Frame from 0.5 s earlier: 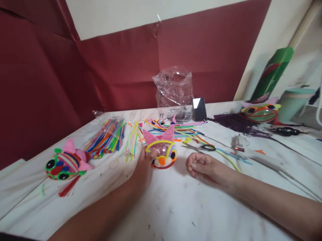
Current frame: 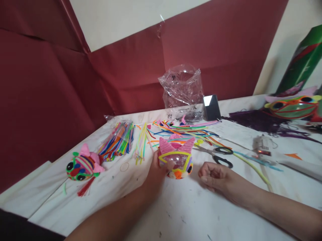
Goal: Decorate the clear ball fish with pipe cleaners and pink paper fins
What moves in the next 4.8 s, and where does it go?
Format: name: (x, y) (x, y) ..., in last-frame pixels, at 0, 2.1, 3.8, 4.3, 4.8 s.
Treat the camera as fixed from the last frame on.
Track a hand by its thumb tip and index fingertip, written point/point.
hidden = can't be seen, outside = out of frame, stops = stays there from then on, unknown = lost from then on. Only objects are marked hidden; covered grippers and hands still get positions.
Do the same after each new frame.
clear ball fish with pink fins and yellow trim: (176, 161) (178, 162) (186, 166) stops
white hot glue gun: (267, 150) (269, 151) (258, 195) (257, 193) (254, 193)
left hand: (174, 162)/(167, 149) (178, 162)/(169, 146) (194, 186)/(176, 148) (194, 186)/(176, 149) (194, 185)/(173, 149)
right hand: (199, 177)/(207, 181) (261, 134)/(258, 129) (252, 204)/(260, 210) (252, 201)/(270, 215) unknown

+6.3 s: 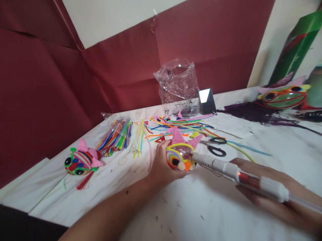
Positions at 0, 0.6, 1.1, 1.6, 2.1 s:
right hand: (237, 180)/(230, 182) (235, 176)/(233, 181) (237, 179)/(239, 187) (236, 177)/(231, 185) (237, 176)/(236, 189)

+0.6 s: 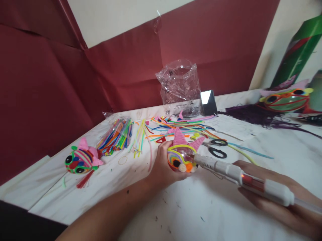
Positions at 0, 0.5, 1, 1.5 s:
right hand: (237, 178)/(234, 183) (238, 181)/(240, 189) (237, 179)/(233, 186) (238, 177)/(237, 191)

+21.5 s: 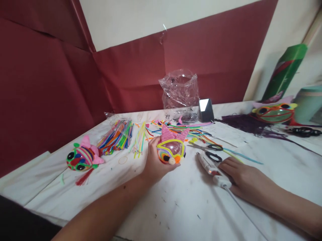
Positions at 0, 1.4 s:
white hot glue gun: (214, 171) (213, 179)
right hand: (224, 176)/(219, 176) (240, 131)/(236, 131)

